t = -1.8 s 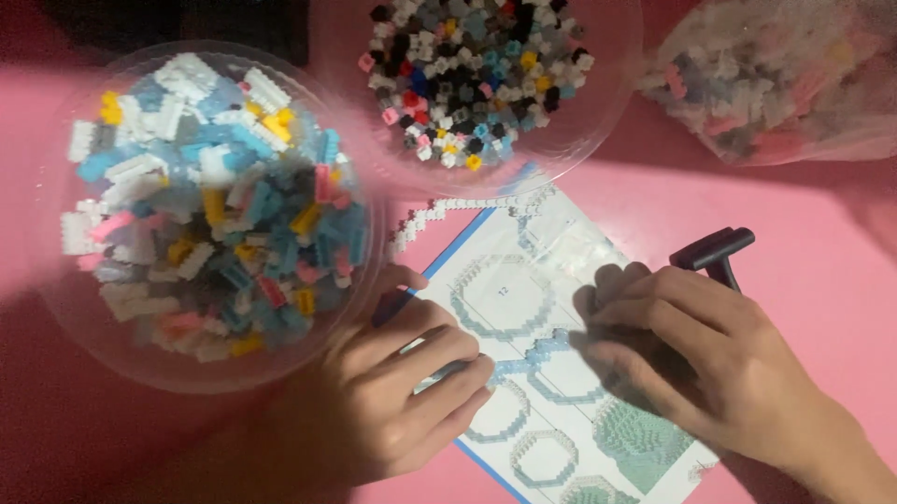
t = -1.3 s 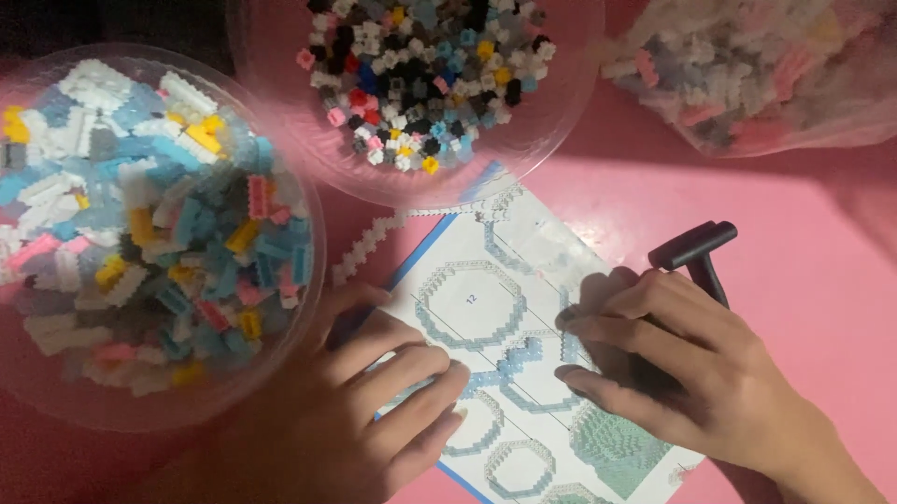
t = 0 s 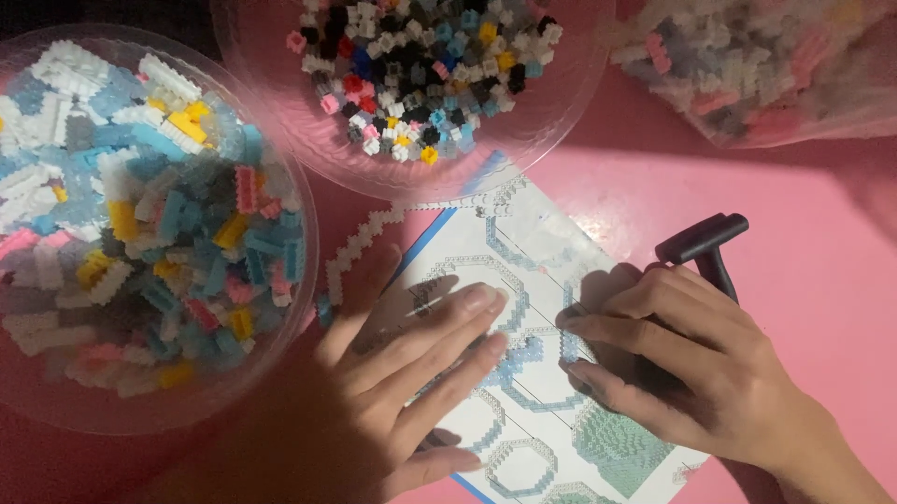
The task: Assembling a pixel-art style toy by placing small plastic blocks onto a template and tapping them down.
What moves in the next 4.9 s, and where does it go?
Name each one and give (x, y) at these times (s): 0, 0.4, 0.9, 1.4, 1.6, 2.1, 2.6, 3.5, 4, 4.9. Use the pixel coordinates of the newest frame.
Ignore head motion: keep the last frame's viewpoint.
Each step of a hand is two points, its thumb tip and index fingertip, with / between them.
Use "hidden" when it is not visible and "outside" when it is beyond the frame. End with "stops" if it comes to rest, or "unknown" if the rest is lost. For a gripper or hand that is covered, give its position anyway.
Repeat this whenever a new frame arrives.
small translucent blue block: (569, 346) (575, 449) (574, 455) (573, 462) (570, 458) (573, 453) (582, 448) (594, 443) (591, 433) (565, 350)
left hand: (471, 454)/(501, 341) (484, 418)/(453, 296) (478, 416)/(455, 293) (473, 415)/(455, 294) (477, 416)/(455, 296) (478, 420)/(456, 297) (476, 414)/(457, 298) (470, 401)/(492, 338) (470, 397)/(493, 338) (472, 390)/(496, 361)
right hand: (577, 375)/(569, 325) (578, 456)/(581, 439) (530, 458)/(506, 412) (572, 456)/(555, 433) (571, 438)/(539, 409) (571, 444)/(549, 418) (581, 440)/(556, 417) (591, 444)/(571, 413) (591, 444)/(556, 375) (567, 375)/(584, 338)

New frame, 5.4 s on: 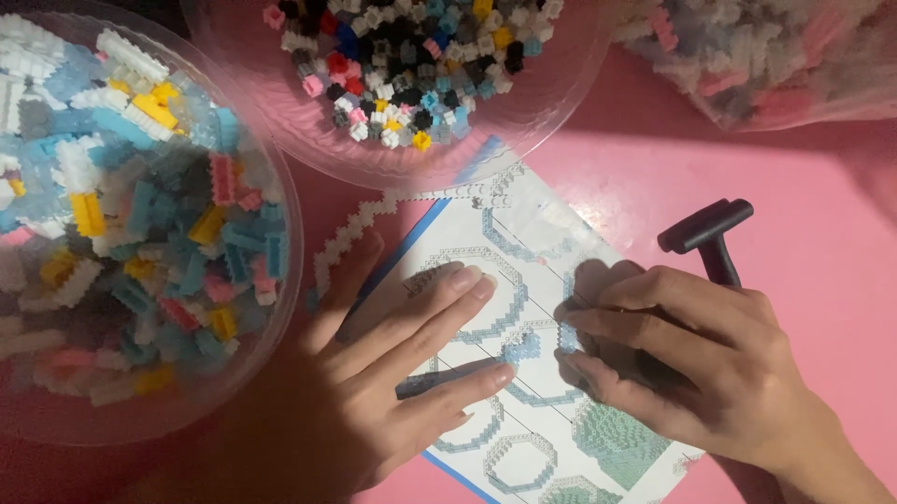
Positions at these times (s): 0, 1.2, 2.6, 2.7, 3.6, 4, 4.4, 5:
small translucent blue block: (566, 337) (544, 329) hidden hidden hidden (535, 326) stops
left hand: (469, 392)/(499, 377) (471, 386)/(500, 369) (444, 381)/(472, 388) (451, 389)/(478, 381) (455, 398)/(456, 398) (455, 378)/(418, 404) (447, 378)/(401, 412) (460, 381)/(439, 397)
right hand: (571, 361)/(573, 318) (549, 355)/(546, 302) (562, 412)/(536, 335) (498, 362)/(499, 333) (134, 239)/(118, 222) (226, 303)/(290, 283) (76, 282)/(21, 244) (47, 228)/(33, 221)

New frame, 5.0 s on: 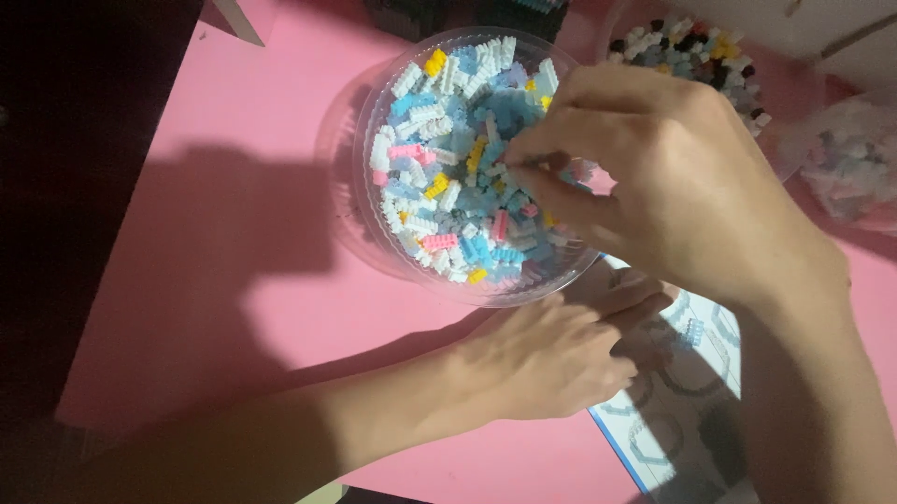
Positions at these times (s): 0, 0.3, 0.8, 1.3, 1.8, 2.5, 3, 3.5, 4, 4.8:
small translucent blue block: hidden hidden hidden hidden hidden hidden hidden (572, 110) (745, 245) (725, 328)
left hand: (614, 366)/(584, 380) (600, 364)/(569, 380) (614, 364)/(579, 380) (594, 364)/(581, 383) (613, 361)/(599, 372) (629, 369)/(648, 368) (611, 365)/(596, 375) (628, 373)/(657, 362) (625, 366)/(662, 358) (655, 351)/(677, 334)
right hand: (517, 168)/(512, 163) (514, 275)/(534, 286) (554, 147)/(559, 149) (573, 221)/(518, 179) (553, 136)/(577, 94) (626, 112)/(608, 88) (604, 98)/(588, 117) (596, 83)/(602, 84) (772, 242)/(765, 222) (737, 351)/(736, 327)

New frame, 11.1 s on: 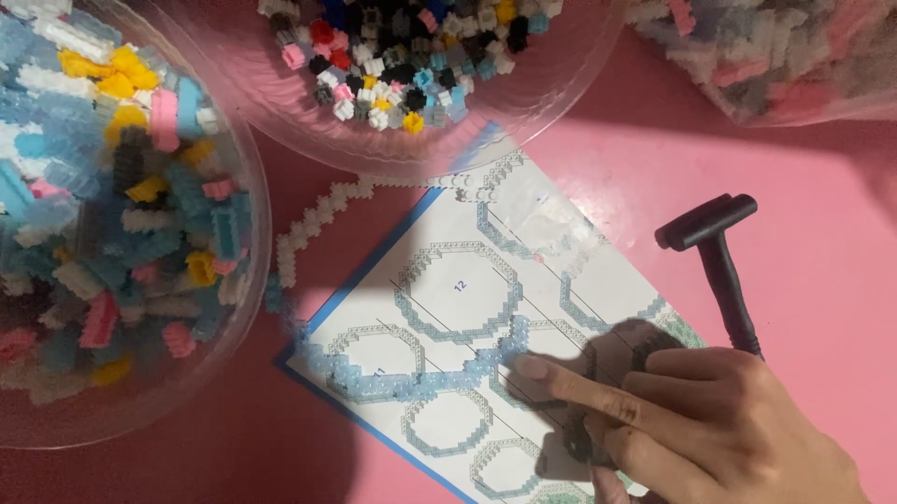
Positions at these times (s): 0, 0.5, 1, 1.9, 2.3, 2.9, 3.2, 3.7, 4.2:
small translucent blue block: hidden hidden (596, 459) (610, 426) hidden hidden hidden hidden hidden
right hand: (586, 448)/(621, 442) (579, 453)/(630, 453) (609, 460)/(648, 453) (590, 452)/(594, 415) (508, 480)/(458, 423) (501, 471)/(505, 462) (503, 455)/(487, 424) (542, 444)/(501, 383) (526, 475)/(505, 388)

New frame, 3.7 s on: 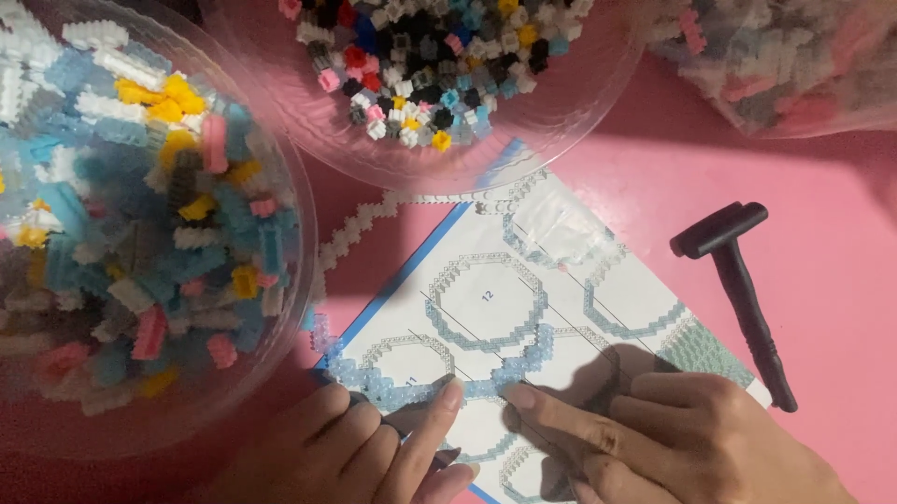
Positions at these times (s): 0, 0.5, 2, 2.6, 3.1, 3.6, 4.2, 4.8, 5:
small translucent blue block: (544, 339) (544, 339) (588, 327) (576, 328) stops
small translucent blue block: hidden hidden (633, 474) (631, 442) (589, 481) hidden hidden hidden hidden
partly built ring of blue and white blocks: (472, 388) (471, 395) (498, 407) (487, 388) stops
left hand: (475, 472)/(457, 387) (460, 421)/(412, 395) (469, 450)/(473, 418) (487, 459)/(477, 327) (432, 434)/(452, 344) (430, 453)/(441, 380) outside/(446, 384) outside/(447, 388) outside/(447, 390)
right hand: (564, 446)/(521, 384) (551, 476)/(527, 388) (611, 446)/(620, 441) (630, 467)/(619, 418) (588, 495)/(582, 457) (550, 468)/(520, 428) (574, 458)/(528, 406) (595, 444)/(577, 416) (604, 455)/(598, 422)

